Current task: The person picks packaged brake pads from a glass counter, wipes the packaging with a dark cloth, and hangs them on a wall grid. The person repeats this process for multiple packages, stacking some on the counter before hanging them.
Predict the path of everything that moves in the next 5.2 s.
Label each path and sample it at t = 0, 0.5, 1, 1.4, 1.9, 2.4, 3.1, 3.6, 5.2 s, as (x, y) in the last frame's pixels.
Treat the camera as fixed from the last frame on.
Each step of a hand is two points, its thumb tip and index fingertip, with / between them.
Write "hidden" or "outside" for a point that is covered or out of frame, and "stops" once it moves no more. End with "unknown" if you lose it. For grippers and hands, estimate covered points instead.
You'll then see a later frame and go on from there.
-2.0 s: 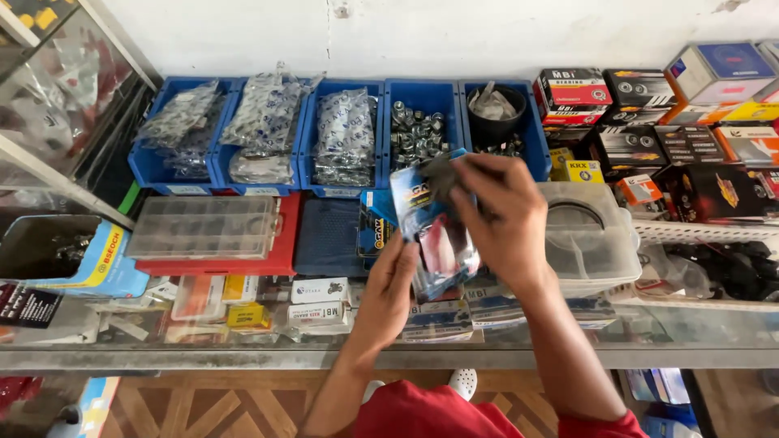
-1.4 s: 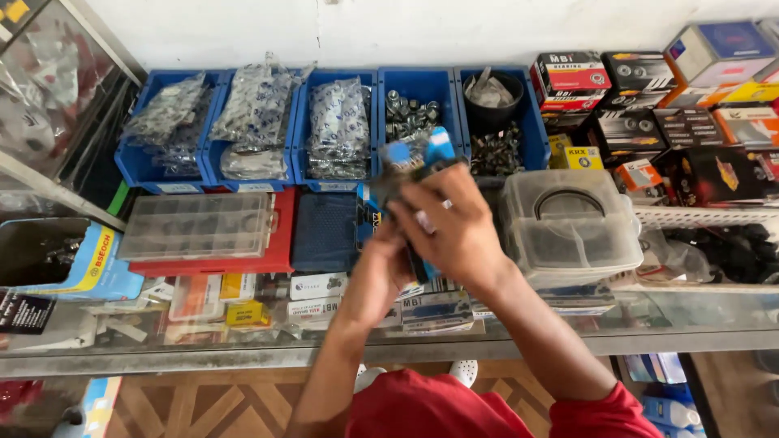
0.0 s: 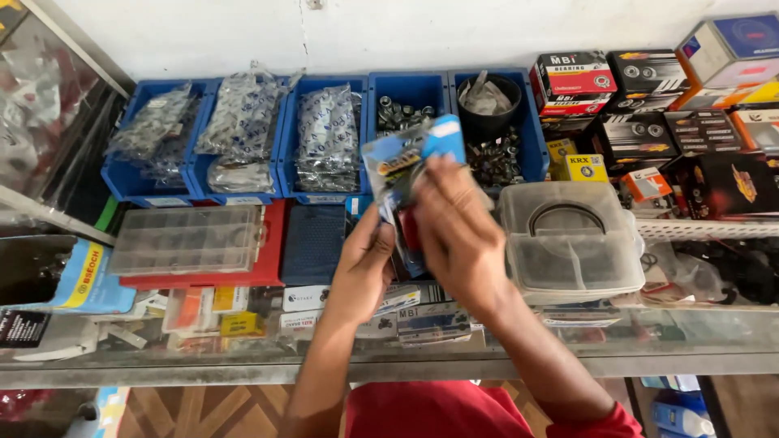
blue blister pack of red brake pads: (414, 195) (409, 183) (409, 182) (401, 190) (421, 195) (409, 183) (424, 202) (415, 237) outside
dark cloth: (416, 195) (423, 206) (492, 192) (431, 215) (430, 179) (406, 228) (390, 191) (442, 162) outside
left hand: (388, 225)/(393, 189) (378, 223)/(378, 189) (367, 203)/(341, 170) (413, 193)/(416, 161) (371, 232)/(406, 206) (367, 216)/(398, 197) (385, 225)/(425, 210) (396, 289)/(423, 216) outside
right hand: (428, 208)/(414, 187) (426, 229)/(408, 217) (503, 197)/(507, 173) (439, 223)/(430, 212) (438, 209)/(424, 186) (429, 222)/(417, 215) (417, 211)/(405, 198) (454, 176)/(454, 154) outside

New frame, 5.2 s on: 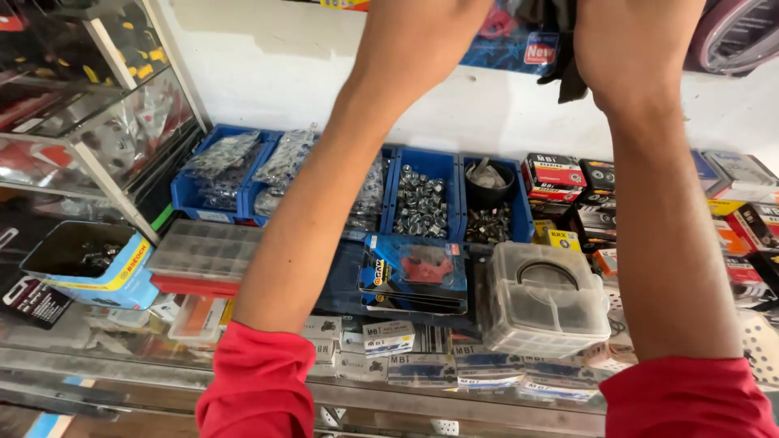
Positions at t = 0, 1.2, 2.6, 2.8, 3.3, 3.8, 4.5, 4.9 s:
blue blister pack of red brake pads: (509, 27) hidden (367, 283) (367, 271) (363, 260) (384, 268) (389, 290) (376, 293)
dark cloth: (566, 67) (496, 93) (410, 259) (332, 246) (365, 279) (403, 256) (371, 244) (347, 253)
right hand: outside (493, 65)/(503, 72) (404, 253)/(417, 239) (347, 295)/(335, 262) (391, 305)/(368, 293) (409, 273)/(410, 264) (386, 261)/(382, 255) (364, 268)/(362, 256)

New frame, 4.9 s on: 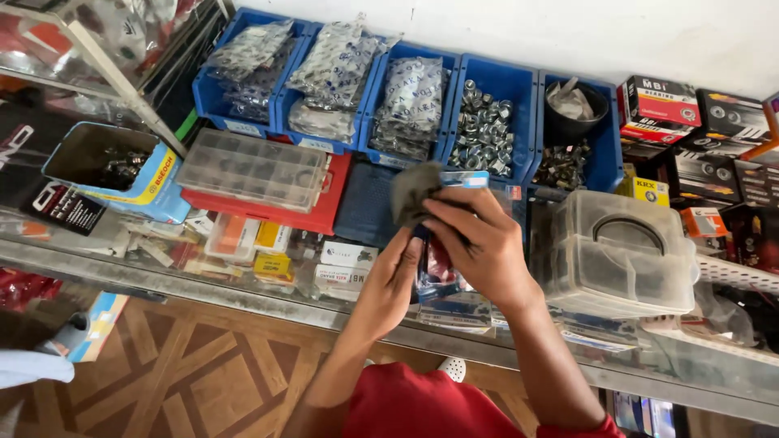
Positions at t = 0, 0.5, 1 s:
blue blister pack of red brake pads: (443, 241) (411, 193) (438, 231)
dark cloth: (415, 191) (389, 250) (468, 203)
left hand: (419, 242)/(426, 218) (356, 213)/(381, 184) (413, 247)/(411, 211)
right hand: (433, 210)/(433, 197) (414, 277)/(402, 264) (480, 210)/(477, 203)

